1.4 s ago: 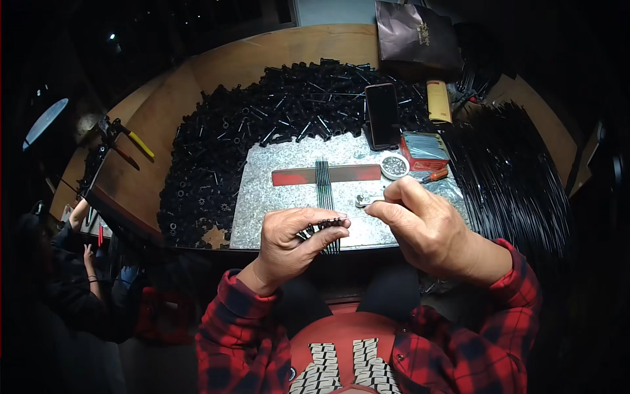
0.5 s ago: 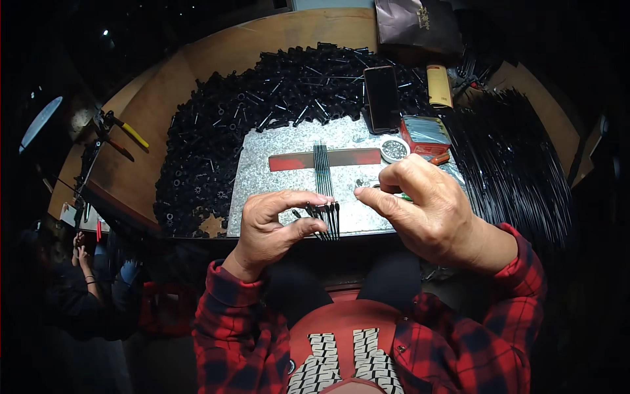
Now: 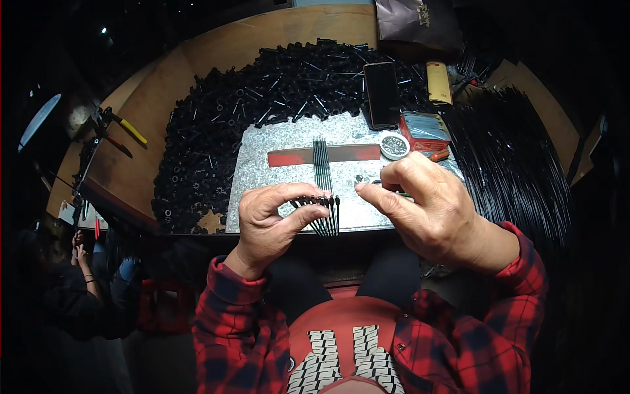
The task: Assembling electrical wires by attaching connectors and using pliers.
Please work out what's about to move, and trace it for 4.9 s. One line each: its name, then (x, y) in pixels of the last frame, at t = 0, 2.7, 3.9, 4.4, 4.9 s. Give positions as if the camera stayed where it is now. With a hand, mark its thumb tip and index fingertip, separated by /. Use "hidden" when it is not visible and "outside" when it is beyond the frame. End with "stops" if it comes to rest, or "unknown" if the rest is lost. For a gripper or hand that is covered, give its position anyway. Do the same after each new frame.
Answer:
bundle of thin black rods: (323, 184) (317, 221) (371, 185) (357, 214) (343, 222)
green-handled pliers: (376, 183) (399, 186) stops
left hand: (323, 211)/(321, 195) (260, 208)/(274, 205) (289, 283)/(289, 269) (328, 289)/(333, 278) (329, 296)/(334, 285)
right hand: (388, 200)/(364, 185) (326, 266)/(315, 254) (373, 130)/(364, 156) (338, 222)/(342, 218) (327, 245)/(342, 244)

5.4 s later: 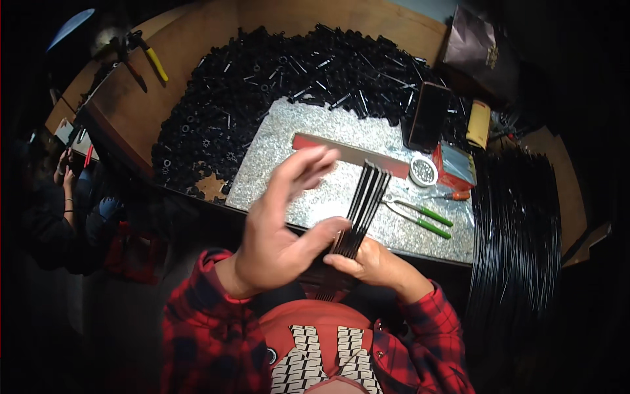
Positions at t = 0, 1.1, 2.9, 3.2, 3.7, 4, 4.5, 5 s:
bundle of thin black rods: (352, 231) hidden (340, 265) (333, 265) (333, 264) (338, 261) stops
slim black plastic connector: hidden hidden (288, 150) (319, 174) (288, 106) hidden hidden hidden
left hand: (335, 219)/(325, 157) (390, 279)/(413, 260) (284, 152)/(285, 136) (323, 182)/(324, 163) (297, 112)/(298, 111) (324, 103)/(322, 102) (311, 118)/(311, 114) (298, 101)/(306, 106)
right hand: (328, 260)/(334, 250) (332, 269)/(329, 262) (340, 232)/(337, 240) (332, 234)/(329, 241) (334, 235)/(329, 245) (339, 236)/(335, 245) (338, 231)/(335, 240) (345, 228)/(341, 238)

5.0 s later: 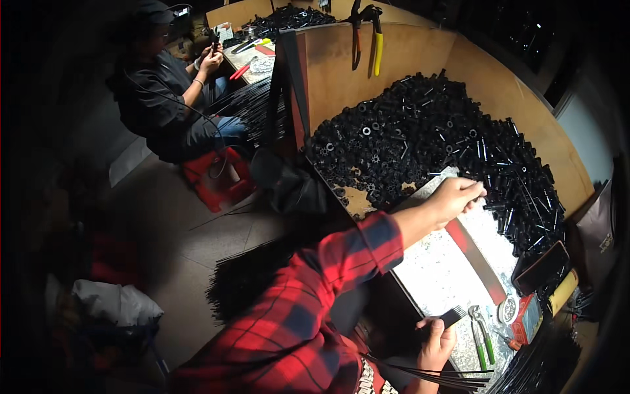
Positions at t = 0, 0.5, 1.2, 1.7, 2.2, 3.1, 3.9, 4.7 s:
slim black plastic connector: hidden hidden hidden hidden hidden (415, 213) (414, 214) (446, 278)
thick black plastic connector with flared tip: hidden (433, 226) (415, 204) (415, 207) (408, 202) (404, 208) (398, 215) (429, 264)
left hand: (477, 189)/(479, 197) (433, 212)/(439, 215) (414, 193)/(420, 188) (414, 192)/(418, 191) (410, 180)/(411, 194) (416, 201)/(422, 198) (417, 223)/(420, 214) (446, 278)/(455, 266)

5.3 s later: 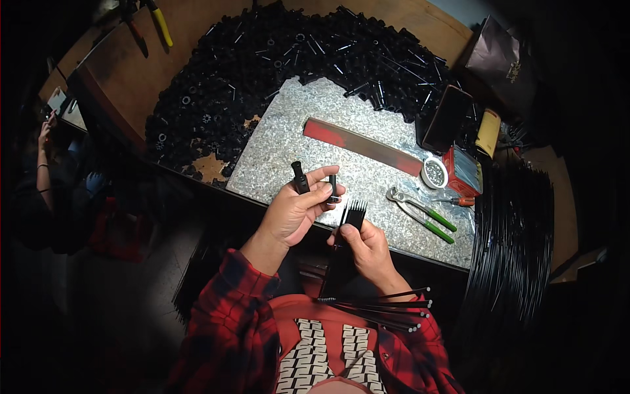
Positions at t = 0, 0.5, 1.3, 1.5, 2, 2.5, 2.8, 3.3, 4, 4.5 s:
slim black plastic connector: (333, 188) (333, 190) (339, 194) (340, 194) (339, 194) (333, 197) (331, 198) (333, 200) (328, 199) (327, 202)
thick black plastic connector with flared tip: (299, 178) (299, 178) (304, 182) (306, 181) (302, 197) (304, 206) (298, 205) (298, 213) (292, 211) (288, 212)
left hand: (327, 188)/(335, 172) (326, 188)/(335, 173) (334, 194)/(341, 178) (335, 195)/(343, 179) (329, 209)/(342, 197) (330, 212)/(337, 199) (327, 214)/(336, 201) (328, 218)/(333, 199) (323, 214)/(323, 196) (319, 214)/(319, 205)
right hand: (344, 226)/(336, 236) (343, 226)/(336, 238) (339, 227)/(332, 236) (338, 226)/(332, 235) (339, 225)/(333, 232) (329, 234)/(327, 232) (328, 233)/(326, 228) (329, 233)/(320, 231) (323, 235)/(320, 235) (326, 237)/(319, 235)

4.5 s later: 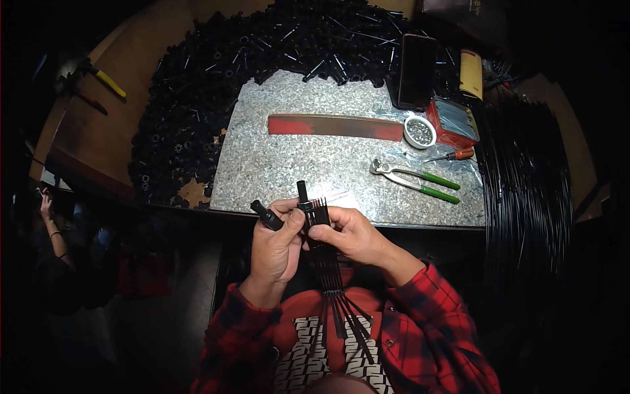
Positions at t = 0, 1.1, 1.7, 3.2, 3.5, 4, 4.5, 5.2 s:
slim black plastic connector: (303, 195) (305, 195) (311, 194) (315, 188) (314, 190) (314, 191) (312, 191) (309, 197)
thick black plastic connector with flared tip: (267, 216) (269, 153) (304, 169) (309, 163) (307, 164) (304, 168) (311, 166) (305, 170)
left hand: (297, 209)/(298, 199) (271, 156)/(287, 156) (270, 207)/(306, 177) (309, 199)/(338, 199) (308, 199)/(336, 201) (308, 198)/(335, 201) (307, 198)/(330, 194) (298, 204)/(324, 194)
right hand: (311, 231)/(306, 230) (312, 229)/(310, 233) (315, 225)/(311, 228) (308, 164)/(302, 138) (309, 162)/(298, 138) (311, 167)/(293, 141) (319, 185)/(314, 143) (319, 205)/(328, 187)

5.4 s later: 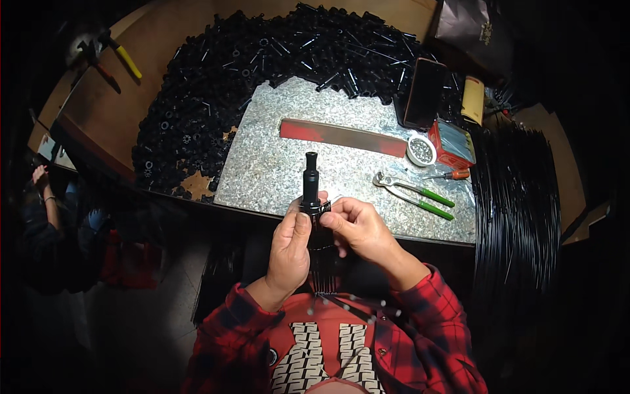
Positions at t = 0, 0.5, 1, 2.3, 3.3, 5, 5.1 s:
bundle of thin black rods: (323, 256) (319, 261) (317, 270) (326, 265) (325, 260) stops
slim black plastic connector: (311, 207) (296, 212) (294, 214) (305, 216) (303, 208) (305, 215) (306, 215)
thick black plastic connector with flared tip: (311, 179) (293, 183) (288, 184) (297, 186) (298, 177) (295, 186) (296, 185)
left hand: (302, 211)/(320, 195) (290, 215)/(314, 202) (286, 218)/(307, 199) (301, 221)/(318, 202) (293, 211)/(312, 193) (297, 217)/(323, 196) (297, 217)/(324, 195)
right hand: (322, 215)/(328, 219) (309, 225)/(310, 231) (308, 233)/(315, 237) (318, 227)/(313, 228) (317, 225)/(316, 221) (315, 226)/(317, 236) (315, 226)/(317, 235)

